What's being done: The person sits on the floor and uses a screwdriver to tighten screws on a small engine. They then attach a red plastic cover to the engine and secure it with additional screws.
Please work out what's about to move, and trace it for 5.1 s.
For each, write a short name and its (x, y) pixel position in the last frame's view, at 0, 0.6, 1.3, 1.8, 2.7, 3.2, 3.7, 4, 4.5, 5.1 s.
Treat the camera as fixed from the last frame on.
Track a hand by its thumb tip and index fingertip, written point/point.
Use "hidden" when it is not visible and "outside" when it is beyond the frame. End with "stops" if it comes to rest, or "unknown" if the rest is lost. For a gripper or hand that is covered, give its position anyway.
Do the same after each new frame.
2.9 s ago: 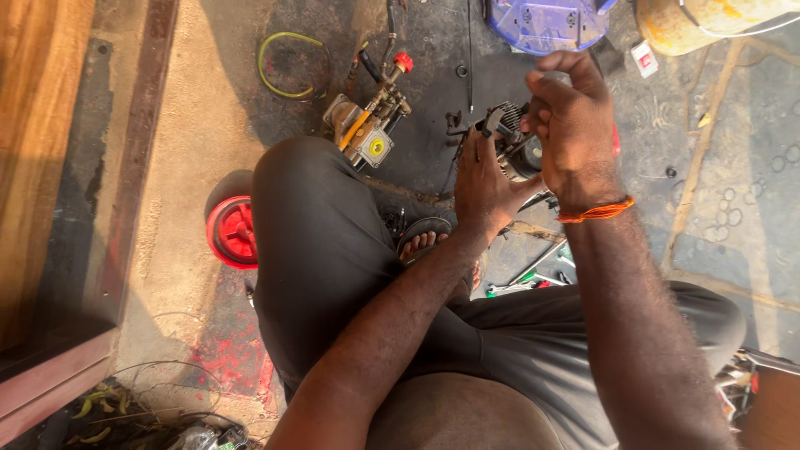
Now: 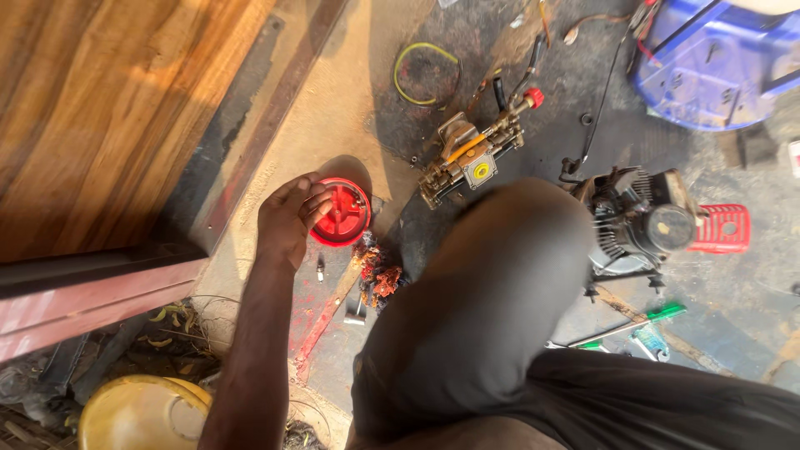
teal T-handle screwdriver: hidden hidden (629, 344) (687, 279) (660, 267) (660, 267) (657, 266) (662, 269) (783, 242) (764, 226)
left hand: (303, 181)/(316, 176) outside (593, 296)/(594, 314) (560, 265)/(560, 278) (520, 229)/(522, 223) (448, 155)/(447, 151) (455, 154)/(461, 152) (481, 170)/(482, 168) (686, 249)/(706, 231) (668, 238)/(683, 229)
right hand: (775, 395)/(774, 398) outside (598, 328)/(609, 314) (658, 250)/(667, 250) (638, 248)/(656, 250) (632, 249)/(663, 245) (635, 248)/(655, 247) (634, 247)/(663, 246) outside/(788, 195) outside/(759, 177)

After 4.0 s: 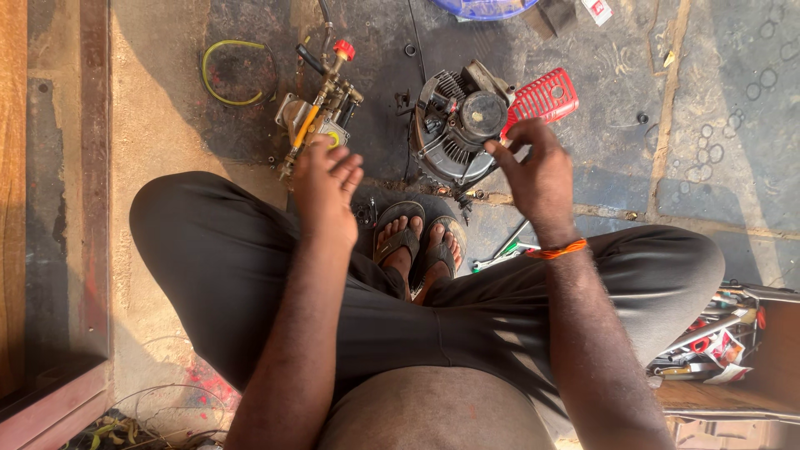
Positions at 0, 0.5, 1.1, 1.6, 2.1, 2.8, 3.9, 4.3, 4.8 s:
teal T-handle screwdriver: (521, 154) (574, 82) (553, 76) (535, 81) (526, 109) (544, 97) (546, 86) stops
left hand: (326, 141)/(331, 138) (522, 126)/(529, 103) (510, 124)/(517, 110) (518, 127)/(517, 119) (515, 133)/(513, 121) (511, 129)/(515, 115) (512, 131)/(509, 120) stops
right hand: (491, 146)/(514, 133) (601, 14)/(560, 40) (566, 13)/(530, 35) (564, 13)/(541, 69) (550, 53)/(539, 63) (546, 69)/(554, 85) (591, 54)/(552, 26) (552, 51)/(547, 39) (542, 44)/(539, 32)

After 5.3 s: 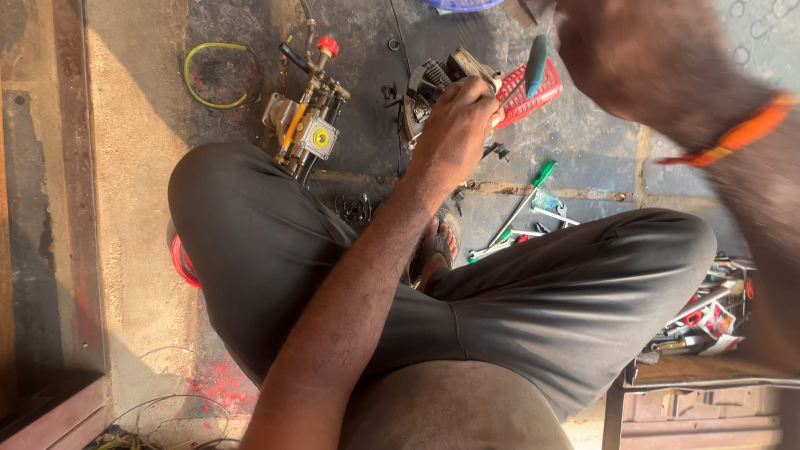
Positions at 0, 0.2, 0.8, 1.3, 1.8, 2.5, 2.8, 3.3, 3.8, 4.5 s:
right hand: (565, 23)/(559, 9) (533, 62)/(542, 34) (535, 86)/(525, 56) (545, 95)/(526, 60) (534, 92)/(508, 56) (540, 37)/(530, 32) (521, 57)/(518, 29) (528, 49)/(526, 43) (522, 47)/(523, 42) (531, 118)/(508, 41)

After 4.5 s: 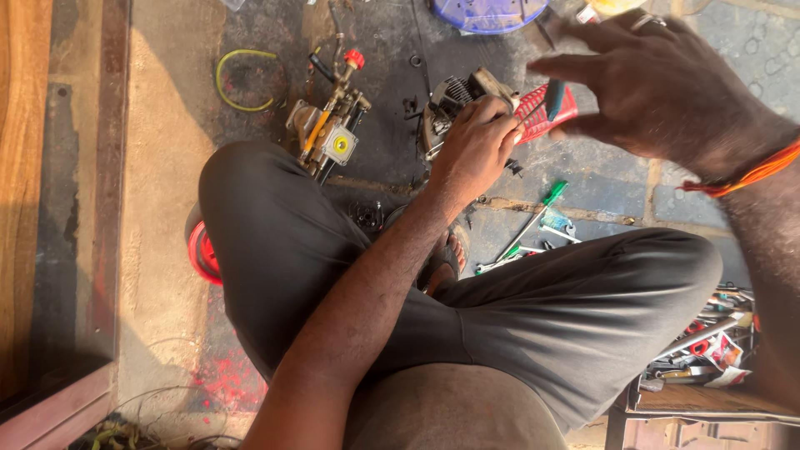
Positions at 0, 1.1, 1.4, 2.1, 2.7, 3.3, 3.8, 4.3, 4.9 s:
right hand: (547, 136)/(529, 63) (532, 79)/(526, 52) (524, 124)/(516, 51) (534, 63)/(540, 60) (540, 76)/(534, 56) (550, 74)/(545, 38) (586, 67)/(553, 29) (543, 79)/(529, 50) (537, 108)/(527, 72)

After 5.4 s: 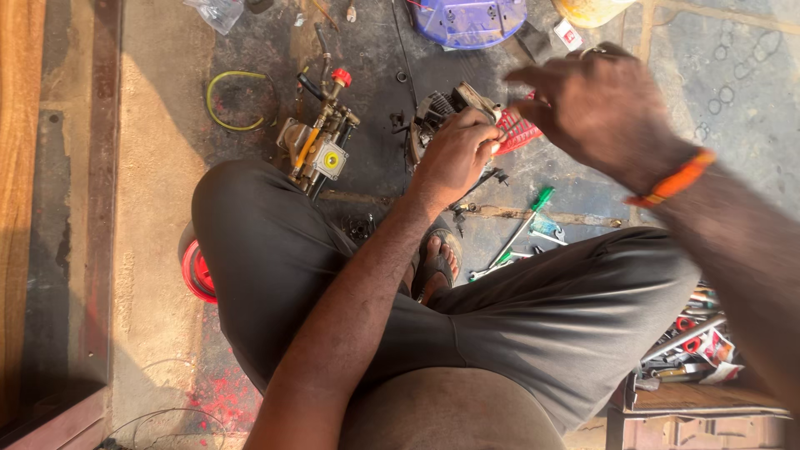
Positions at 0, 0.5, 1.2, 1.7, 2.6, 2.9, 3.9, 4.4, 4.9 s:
right hand: (512, 100)/(511, 70) (530, 113)/(546, 96) (520, 110)/(527, 58) (528, 106)/(532, 62) (518, 107)/(520, 73) (528, 130)/(513, 91) (525, 112)/(523, 79) (525, 124)/(517, 84) (532, 138)/(510, 96)

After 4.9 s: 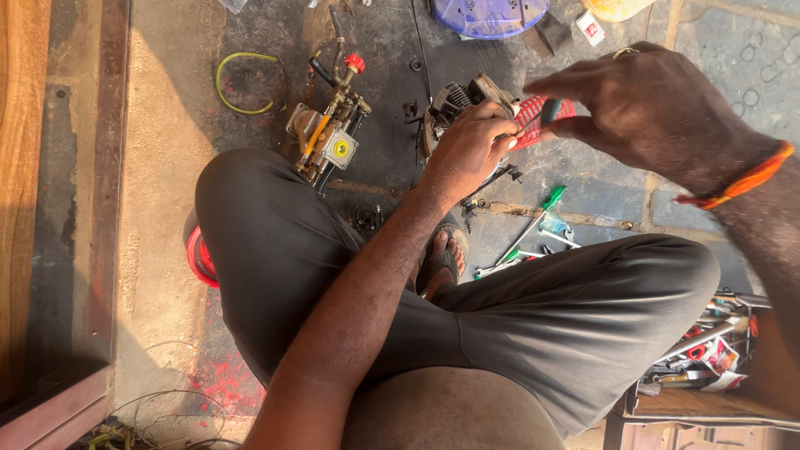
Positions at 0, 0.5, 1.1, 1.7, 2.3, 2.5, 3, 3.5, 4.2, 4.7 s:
small finned engine: (470, 125) (469, 129) (472, 136) (472, 132) (469, 132) (468, 133) (465, 135) (466, 132) (469, 135) (504, 103)
teal T-handle screwdriver: (548, 112) (545, 101) (538, 106) (578, 50) (557, 178) (537, 189) (521, 212) (498, 242) stops
left hand: (513, 143)/(513, 132) (508, 131)/(510, 119) (484, 158)/(490, 97) (484, 153)/(489, 94) (478, 152)/(483, 96) (479, 153)/(482, 95) (442, 103)/(422, 81) (416, 111)/(423, 136) (431, 114)/(425, 131) (482, 97)/(463, 64)
right hand: (552, 135)/(531, 91) (527, 144)/(517, 62) (524, 126)/(549, 101) (556, 53)/(579, 64) (552, 166)/(547, 175) (517, 175)/(519, 182) (478, 224)/(493, 224) (462, 147)/(516, 96) (463, 159)/(505, 112) (476, 162)/(539, 128)

